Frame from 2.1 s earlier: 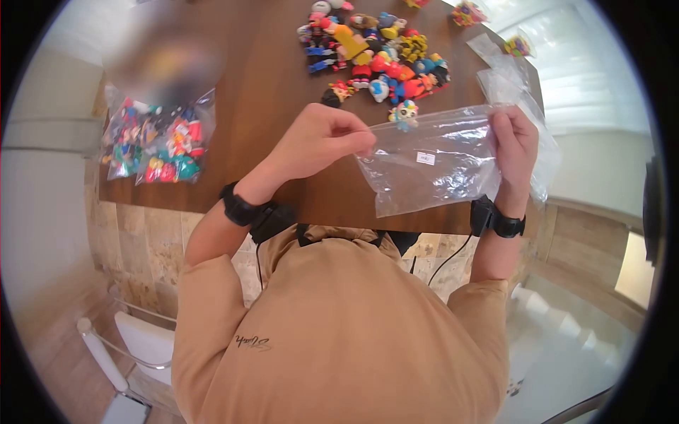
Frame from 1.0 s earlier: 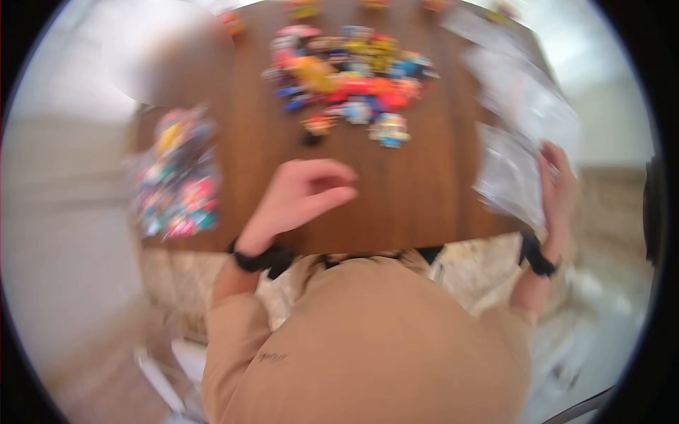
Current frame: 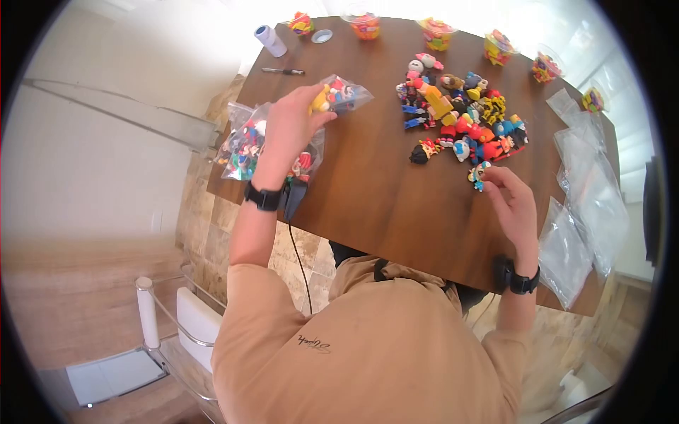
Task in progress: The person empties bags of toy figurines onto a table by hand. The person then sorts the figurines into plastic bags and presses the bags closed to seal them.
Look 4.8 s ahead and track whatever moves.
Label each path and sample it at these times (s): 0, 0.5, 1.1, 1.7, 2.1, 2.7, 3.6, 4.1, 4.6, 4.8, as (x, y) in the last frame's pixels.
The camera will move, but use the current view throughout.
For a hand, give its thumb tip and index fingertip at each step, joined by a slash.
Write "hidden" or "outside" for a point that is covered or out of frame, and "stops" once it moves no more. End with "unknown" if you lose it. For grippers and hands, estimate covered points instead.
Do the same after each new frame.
clear zip bag with yellow, blue and pink figurines: (335, 98) (368, 155) (368, 162) (375, 151) (372, 157) (385, 191) (397, 171) (402, 169) (396, 172) (394, 175)
left hand: (332, 116)/(323, 86) (349, 193)/(354, 166) (364, 161)/(352, 115) (350, 144)/(345, 108) (359, 169)/(356, 140) (376, 219)/(376, 179) (382, 183)/(378, 154) (430, 199)/(417, 189) (422, 200)/(418, 196) (418, 198)/(415, 193)
right hand: (488, 186)/(487, 173) (456, 199)/(454, 187) (383, 123)/(387, 116) (389, 115)/(391, 121) (402, 156)/(394, 151) (434, 215)/(432, 207) (425, 182)/(424, 186) (425, 182)/(422, 186) stops

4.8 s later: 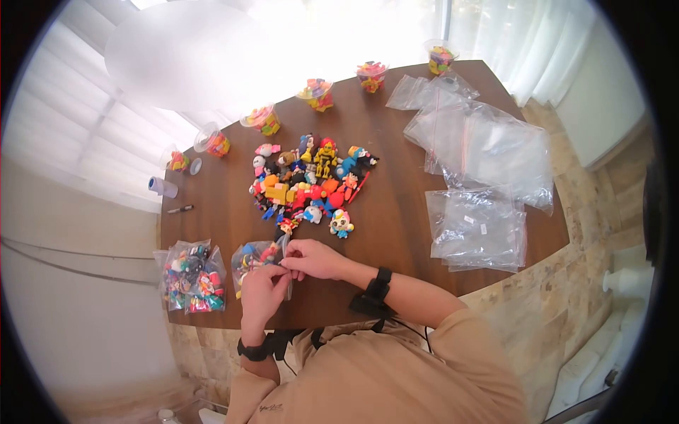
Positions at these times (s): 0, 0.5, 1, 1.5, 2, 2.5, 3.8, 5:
clear zip bag with yellow, blue and pink figurines: (261, 267) (257, 266) (259, 268) (259, 267) (259, 265) (259, 265) (257, 265) (266, 164)
left hand: (287, 274)/(285, 271) (281, 274)/(280, 274) (278, 274)/(279, 268) (283, 272)/(282, 269) (282, 270)/(283, 270) (285, 275)/(281, 271) (246, 271)/(235, 259) (244, 133)/(253, 143)
right hand: (283, 263)/(286, 265) (288, 261)/(287, 262) (286, 268)/(285, 263) (289, 268)/(287, 264) (289, 267)/(287, 265) (288, 266)/(287, 262) (262, 266)/(269, 267) (304, 168)/(304, 172)

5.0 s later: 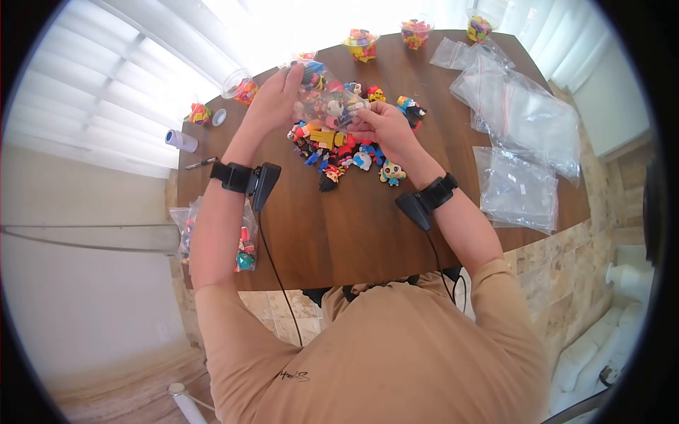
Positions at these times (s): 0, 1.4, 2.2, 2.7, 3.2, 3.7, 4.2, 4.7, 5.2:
clear zip bag with yellow, blue and pink figurines: (327, 99) (321, 82) (304, 72) (323, 129) (510, 180) (514, 184) stops
clear zip bag with teal, white and black figurines: (213, 227) (213, 227) (213, 227) (213, 227) (213, 227) (213, 227) (208, 221) (218, 207) (294, 196)
left hand: (301, 66)/(304, 81) (306, 17)/(281, 30) (262, 7)/(248, 19) (254, 124)/(271, 135) (307, 203)/(318, 208) (294, 213)/(291, 207) (206, 216)/(194, 224) (228, 219)/(207, 211) (286, 210)/(263, 188)
right hand: (359, 110)/(357, 115) (350, 110)/(344, 109) (359, 111)/(367, 100) (387, 136)/(384, 131) (543, 178)/(548, 168) (446, 158)/(442, 136) (361, 176)/(356, 167) (367, 177)/(363, 171) (362, 178)/(354, 170)

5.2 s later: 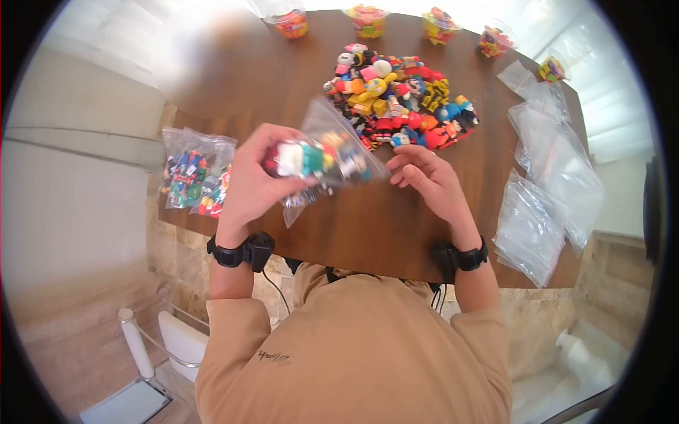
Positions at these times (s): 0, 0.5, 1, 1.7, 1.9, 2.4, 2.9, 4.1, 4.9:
clear zip bag with teal, white and black figurines: (324, 161) (363, 198) (367, 193) (343, 197) (343, 200) (352, 192) (353, 189) (374, 56) (373, 39)
left hand: (305, 173)/(287, 138) (346, 217)/(360, 176) (367, 204)/(366, 167) (385, 210)/(373, 201) (381, 213)/(372, 209) (324, 181)/(322, 188) (383, 200)/(379, 199) (368, 11)/(358, 10) outside
right hand: (402, 167)/(394, 153) (388, 182)/(385, 186) (393, 189)/(397, 192) (381, 196)/(381, 204) (380, 200)/(378, 208) (401, 183)/(405, 190) (376, 215)/(377, 198) (410, 95)/(400, 90) (407, 88)/(390, 85)

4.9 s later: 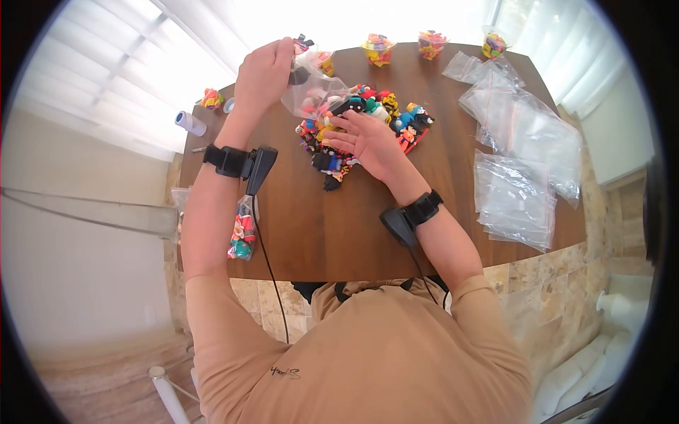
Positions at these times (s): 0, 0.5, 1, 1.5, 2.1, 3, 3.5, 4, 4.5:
clear zip bag with teal, white and black figurines: (311, 83) (279, 90) (265, 139) (363, 217) (367, 214) (494, 191) stops
clear zip bag with red, orange and teal figurines: (243, 228) (243, 228) (243, 228) (243, 228) (243, 228) (243, 228) (244, 223) (260, 231) (276, 243)
left hand: (289, 40)/(290, 55) (243, 26)/(248, 36) (168, 110)/(202, 106) (301, 218)/(307, 224) (326, 227)/(319, 215) (227, 222)/(210, 211) (259, 233)/(241, 217) (258, 234)/(249, 220) (275, 234)/(273, 216)
right hand: (351, 112)/(340, 114) (325, 119)/(321, 116) (327, 132)/(310, 114) (381, 202)/(374, 194) (400, 202)/(404, 169) (534, 169)/(544, 150) (474, 162)/(480, 135) (346, 216)/(337, 186) (296, 232)/(296, 216)

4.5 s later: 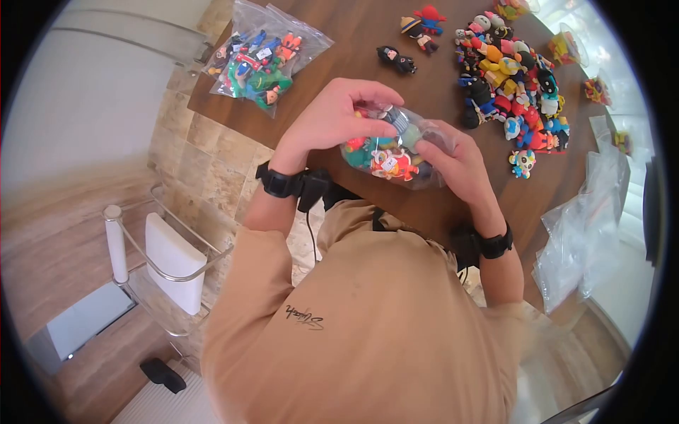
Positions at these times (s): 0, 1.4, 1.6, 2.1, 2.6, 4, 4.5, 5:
clear zip bag with red, orange and teal figurines: (395, 152) (411, 132) (404, 127) (410, 121) (412, 124) (435, 126) (447, 95) (531, 46)
left hand: (391, 135)/(395, 109) (379, 109)/(377, 84) (363, 107)/(352, 74) (412, 152)/(424, 131) (439, 159)/(432, 154) (381, 113)/(368, 80) (360, 75)/(362, 59) (506, 16)/outside
right hand: (414, 148)/(413, 124) (454, 158)/(451, 147) (446, 157)/(447, 154) (452, 151)/(448, 159) (433, 170)/(432, 170) (430, 160)/(428, 155) (465, 130)/(452, 116) (508, 109)/(503, 87)

